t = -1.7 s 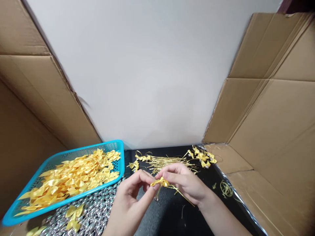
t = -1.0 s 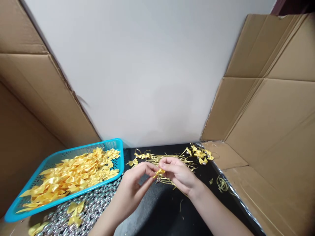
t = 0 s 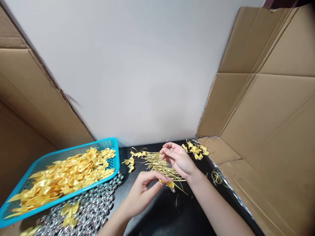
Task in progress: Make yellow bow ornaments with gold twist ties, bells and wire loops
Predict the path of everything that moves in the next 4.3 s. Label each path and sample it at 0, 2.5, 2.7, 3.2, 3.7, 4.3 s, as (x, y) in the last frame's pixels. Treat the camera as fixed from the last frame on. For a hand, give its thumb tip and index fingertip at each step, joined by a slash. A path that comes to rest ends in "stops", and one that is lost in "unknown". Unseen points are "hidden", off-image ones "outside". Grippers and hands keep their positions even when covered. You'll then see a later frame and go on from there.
yellow ribbon bow with bell and gold thread: (167, 184) (167, 188) (169, 186) (158, 176) (147, 169) (148, 169)
left hand: (165, 181)/(168, 185) (177, 200)/(176, 185) (173, 193)/(177, 182) (167, 182)/(163, 169) (147, 169)/(149, 158) (142, 168)/(142, 154)
right hand: (163, 149)/(164, 149) (173, 137)/(170, 136) (176, 136)/(173, 134) (172, 144)/(176, 151) (152, 176)/(158, 174) (151, 177)/(166, 184)

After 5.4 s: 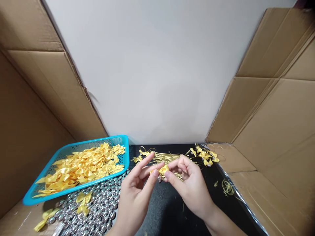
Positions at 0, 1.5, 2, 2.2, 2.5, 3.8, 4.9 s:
yellow ribbon bow with bell and gold thread: (163, 171) (161, 188) (160, 187) (156, 181) (159, 182) (167, 179) (164, 174)
left hand: (159, 169)/(153, 155) (167, 184)/(168, 168) (166, 181)/(165, 171) (160, 172)/(158, 174) (162, 181)/(163, 173) (169, 184)/(165, 184) (166, 178)/(163, 158)
right hand: (166, 172)/(183, 175) (166, 180)/(184, 175) (169, 166)/(184, 171) (181, 156)/(190, 165) (197, 148)/(200, 156) (197, 139)/(198, 140) (195, 136)/(197, 139)

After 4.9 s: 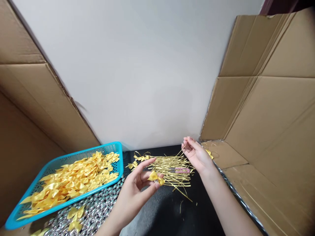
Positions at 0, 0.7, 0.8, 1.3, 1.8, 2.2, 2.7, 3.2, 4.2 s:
yellow ribbon bow with bell and gold thread: (157, 178) outside outside outside outside outside outside stops
gold twist tie: (183, 194) (183, 194) (183, 194) (183, 194) (183, 194) (183, 194) (185, 194) (179, 189) (166, 196)
right hand: (186, 137)/(188, 139) (152, 170)/(153, 166) (151, 176)/(152, 172) (154, 180)/(155, 175) (153, 179)/(154, 172) (179, 187)/(180, 186) (192, 197)/(191, 203) (192, 191)/(193, 197) (179, 193)/(180, 197)

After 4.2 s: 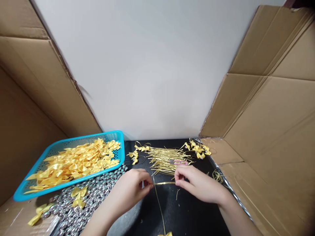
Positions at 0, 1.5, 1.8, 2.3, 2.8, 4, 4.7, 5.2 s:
gold twist tie: (165, 184) (167, 180) (166, 178) (174, 204) hidden (167, 166) (163, 175) (163, 173)
left hand: (151, 185)/(152, 191) (153, 181)/(156, 185) (156, 185)/(158, 190) (160, 210)/(159, 217) unknown
right hand: (178, 181)/(179, 185) (184, 179)/(181, 186) (184, 179)/(181, 187) (193, 199)/(193, 209) unknown

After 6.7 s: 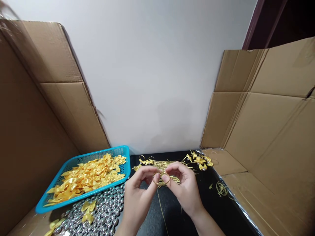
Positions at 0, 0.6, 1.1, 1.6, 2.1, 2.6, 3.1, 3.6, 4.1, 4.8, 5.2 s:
yellow ribbon bow with bell and gold thread: hidden hidden hidden hidden hidden outside outside outside outside (172, 221) (171, 173)
gold twist tie: (162, 179) (167, 178) (168, 179) (166, 180) (162, 181) (163, 176) (177, 232) outside outside outside (177, 191)
left hand: (159, 175)/(158, 173) (159, 176)/(162, 172) (162, 175)/(162, 173) (162, 175)/(163, 178) (159, 175)/(160, 180) (160, 175)/(161, 179) (164, 235)/(164, 233) outside outside (174, 231)/outside (172, 180)/(173, 180)
right hand: (163, 176)/(165, 175) (163, 173)/(161, 176) (164, 173)/(165, 177) (164, 174)/(165, 179) (164, 175)/(163, 178) (164, 174)/(164, 178) (175, 223)/(176, 231) outside outside (182, 232)/outside (176, 182)/(177, 185)

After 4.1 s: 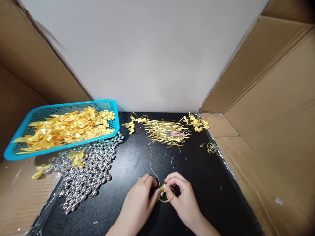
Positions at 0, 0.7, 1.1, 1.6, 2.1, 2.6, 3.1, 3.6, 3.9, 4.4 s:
yellow ribbon bow with bell and gold thread: (162, 189) (163, 176) (171, 135) (162, 120) (161, 120) (161, 121) (162, 122) (158, 122) (154, 124) (157, 132)
gold twist tie: (167, 195) (170, 187) (172, 152) (167, 141) (165, 141) (165, 141) (164, 141) (159, 136) (155, 137) (158, 137)
left hand: (155, 190)/(157, 192) (162, 178)/(162, 182) (167, 141)/(167, 141) (164, 136)/(164, 134) (164, 137)/(162, 135) (163, 137)/(162, 135) (162, 137)/(163, 133) (160, 134)/(158, 136) (154, 133)/(154, 134) (155, 140)/(159, 141)
right hand: (166, 188)/(166, 193) (170, 179)/(170, 183) (171, 143)/(173, 146) (164, 132)/(167, 134) (163, 132)/(166, 135) (164, 133)/(166, 136) (164, 133)/(165, 135) (166, 135)/(167, 132) (161, 155)/(151, 147) (161, 134)/(166, 142)

